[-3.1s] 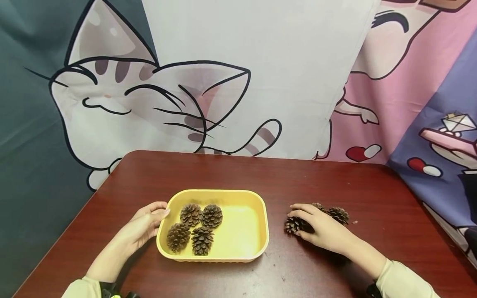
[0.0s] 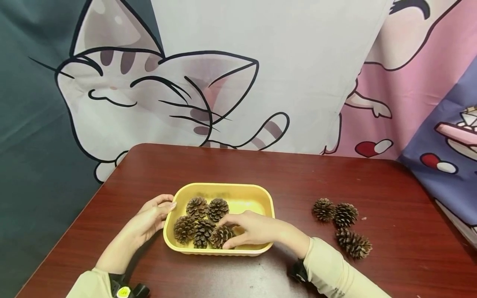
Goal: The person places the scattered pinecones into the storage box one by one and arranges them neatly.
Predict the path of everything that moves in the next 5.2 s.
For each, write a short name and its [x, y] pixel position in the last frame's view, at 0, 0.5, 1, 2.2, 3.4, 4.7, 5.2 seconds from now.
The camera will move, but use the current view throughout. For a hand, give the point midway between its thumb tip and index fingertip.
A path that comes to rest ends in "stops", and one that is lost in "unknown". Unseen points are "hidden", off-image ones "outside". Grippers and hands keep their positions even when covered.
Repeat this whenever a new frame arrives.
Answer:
small round pinecone: [323, 210] [323, 210] [323, 210] [326, 210] [316, 208] [249, 200] [242, 203]
right hand: [218, 240] [232, 231] [267, 222] [320, 210] [309, 210] [241, 203] [234, 206]

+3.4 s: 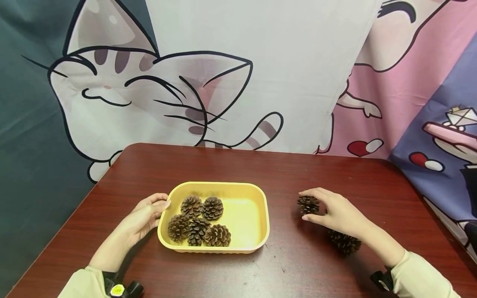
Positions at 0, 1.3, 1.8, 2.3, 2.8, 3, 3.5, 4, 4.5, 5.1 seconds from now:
small round pinecone: [309, 205] [243, 198] [237, 201] [234, 206] stops
right hand: [302, 207] [235, 201] [229, 204] [225, 209] [226, 203] [237, 199] [273, 205] [317, 214] [338, 227] [338, 242]

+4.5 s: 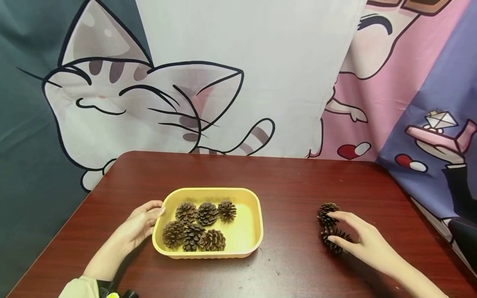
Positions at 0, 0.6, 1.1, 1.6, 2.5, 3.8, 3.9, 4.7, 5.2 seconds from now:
large brown pinecone: [336, 240] [337, 239] [336, 241] [326, 235] [280, 207] [238, 236] stops
right hand: [329, 228] [330, 242] [329, 243] [321, 236] [274, 208] [236, 238] [235, 239] [234, 233] [252, 217]

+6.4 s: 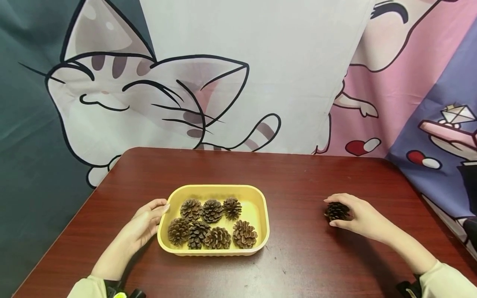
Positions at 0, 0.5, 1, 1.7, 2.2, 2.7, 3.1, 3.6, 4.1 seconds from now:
dark round pinecone: [337, 212] [342, 212] [341, 210] [315, 202] [288, 193] [262, 189] [251, 197] [250, 205] [250, 209]
right hand: [329, 214] [337, 214] [335, 211] [310, 205] [283, 196] [258, 193] [247, 200] [244, 208] [246, 208]

